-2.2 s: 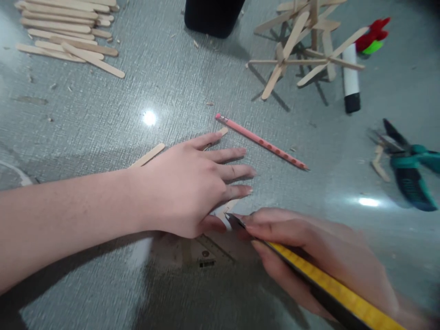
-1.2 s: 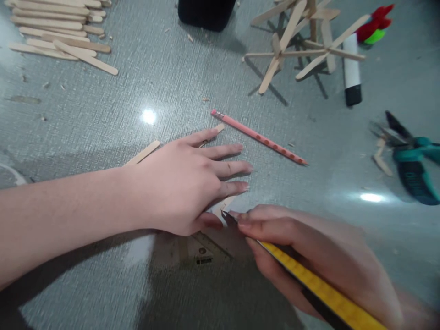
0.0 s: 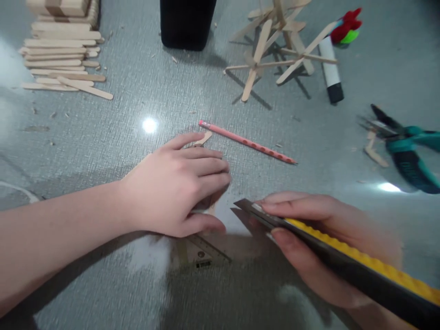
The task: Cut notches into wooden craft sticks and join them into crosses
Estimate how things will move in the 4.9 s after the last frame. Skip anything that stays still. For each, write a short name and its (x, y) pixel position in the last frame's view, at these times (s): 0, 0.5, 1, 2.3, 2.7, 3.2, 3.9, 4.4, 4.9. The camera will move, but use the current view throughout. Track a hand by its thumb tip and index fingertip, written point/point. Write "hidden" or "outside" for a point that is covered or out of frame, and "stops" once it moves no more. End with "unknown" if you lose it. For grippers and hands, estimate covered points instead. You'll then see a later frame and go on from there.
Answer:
yellow and black utility knife: (344, 259) (370, 267) (360, 289) (303, 279) (305, 276) (303, 270) (303, 264) (299, 258) (300, 247)
wooden craft stick: (216, 202) (217, 189) (224, 204) (225, 199) (224, 195) stops
left hand: (228, 224)/(219, 192) (215, 211)/(209, 209) (210, 233)/(214, 225) (216, 232)/(206, 245) (214, 226)/(212, 229) (213, 220)/(209, 230) (221, 208)/(212, 232) (221, 206)/(212, 228) (215, 219)/(210, 239)
right hand: (270, 225)/(264, 216) (269, 219)/(263, 212) (263, 223)/(256, 221) (255, 230)/(242, 219) (252, 225)/(239, 214) (252, 221)/(238, 211) (253, 222)/(241, 218) (251, 224)/(245, 222) (256, 217)/(245, 209)

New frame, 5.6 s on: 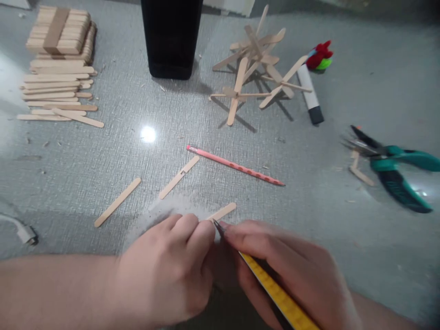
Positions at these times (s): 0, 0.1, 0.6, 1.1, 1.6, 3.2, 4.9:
yellow and black utility knife: (274, 293) (275, 292) (278, 290) (306, 280) (301, 281) (289, 289) hidden
left hand: (202, 241)/(203, 257) (203, 242)/(203, 258) (205, 245)/(206, 256) (208, 222)/(210, 218) (206, 230)/(232, 206) (206, 232)/(236, 206) (206, 232)/(236, 206)
right hand: (236, 250)/(223, 258) (236, 248)/(225, 259) (244, 256)/(229, 248) (249, 244)/(241, 239) (247, 240)/(234, 241) (235, 246)/(238, 261) unknown

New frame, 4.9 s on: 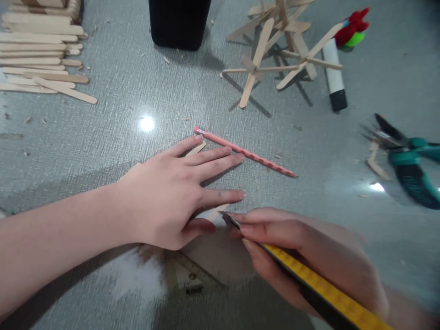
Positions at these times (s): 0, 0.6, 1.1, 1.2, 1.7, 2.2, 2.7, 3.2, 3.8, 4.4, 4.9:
yellow and black utility knife: hidden (307, 284) (306, 286) (306, 286) (330, 277) (339, 270) (330, 275) (327, 285) (304, 285) (325, 280) (363, 275)
wooden craft stick: (213, 212) (214, 214) (214, 212) (214, 213) (212, 213) (213, 215) (214, 216) (210, 219) (208, 220) (204, 223) (223, 215)
left hand: (209, 224)/(243, 197) (208, 223)/(243, 196) (207, 224)/(243, 196) (207, 223)/(242, 196) (213, 230)/(234, 191) (209, 201)/(210, 209) (206, 213)/(203, 222) (192, 225)/(230, 213) (195, 232)/(237, 207) (199, 231)/(232, 209) (210, 232)/(209, 231)

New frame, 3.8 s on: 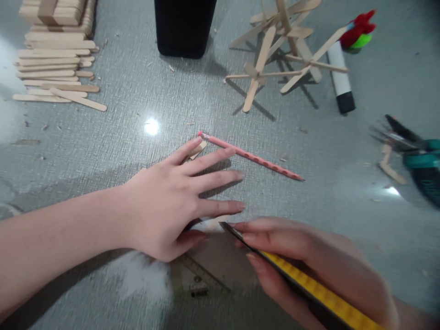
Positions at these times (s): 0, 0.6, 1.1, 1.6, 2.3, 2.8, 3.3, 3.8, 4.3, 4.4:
yellow and black utility knife: (311, 290) (333, 285) (373, 281) (373, 289) (405, 320) (377, 327) outside (353, 321) (348, 320) (348, 319)
wooden craft stick: (213, 223) (209, 226) (228, 218) (226, 219) (225, 233) (219, 228) (220, 217) (222, 218) (224, 214) (223, 214)
left hand: (200, 235)/(241, 210) (204, 233)/(237, 212) (215, 235)/(214, 233) (215, 236)/(213, 235) (217, 249)/(202, 241) (203, 256)/(200, 253) (198, 239)/(203, 230) (202, 230)/(200, 229) (201, 225)/(206, 222) (201, 221)/(206, 220)
right hand: (257, 245)/(246, 241) (272, 248)/(260, 248) (280, 232)/(278, 224) (272, 228)/(270, 217) (278, 234)/(274, 230) unknown

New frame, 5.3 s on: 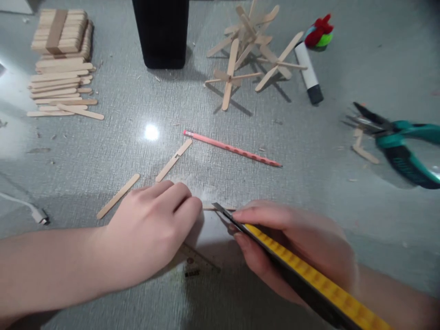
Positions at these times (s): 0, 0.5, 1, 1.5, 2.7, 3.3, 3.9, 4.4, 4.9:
yellow and black utility knife: (302, 273) (298, 272) (297, 266) (279, 258) (267, 256) (268, 251) (268, 251) (271, 248) (272, 245)
wooden craft stick: (209, 206) (208, 199) (203, 195) (206, 195) (210, 192) stops
left hand: (182, 208)/(187, 214) (194, 210)/(198, 207) (185, 214)/(188, 212) (188, 221)/(185, 234) (199, 220)/(202, 209) (194, 216)/(193, 214) (190, 216)/(185, 225) (191, 210)/(193, 217) (197, 209)/(196, 221)
right hand: (240, 228)/(236, 225) (239, 225)/(234, 223) (236, 221)/(230, 214) (233, 218)/(225, 215) (234, 218)/(222, 217) (228, 213)/(218, 211) (235, 216)/(224, 215) (236, 217)/(226, 213) (236, 213)/(227, 217)

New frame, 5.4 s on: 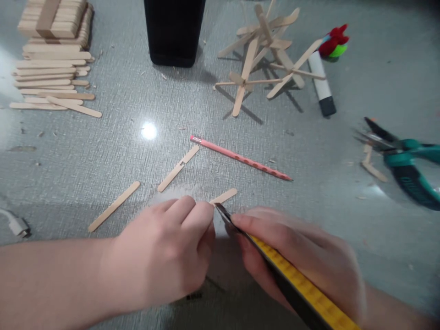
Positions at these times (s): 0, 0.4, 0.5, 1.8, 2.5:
right hand: (245, 236)/(234, 243) (242, 240)/(249, 272) (242, 240)/(253, 275) (245, 235)/(231, 241) (241, 236)/(258, 282)

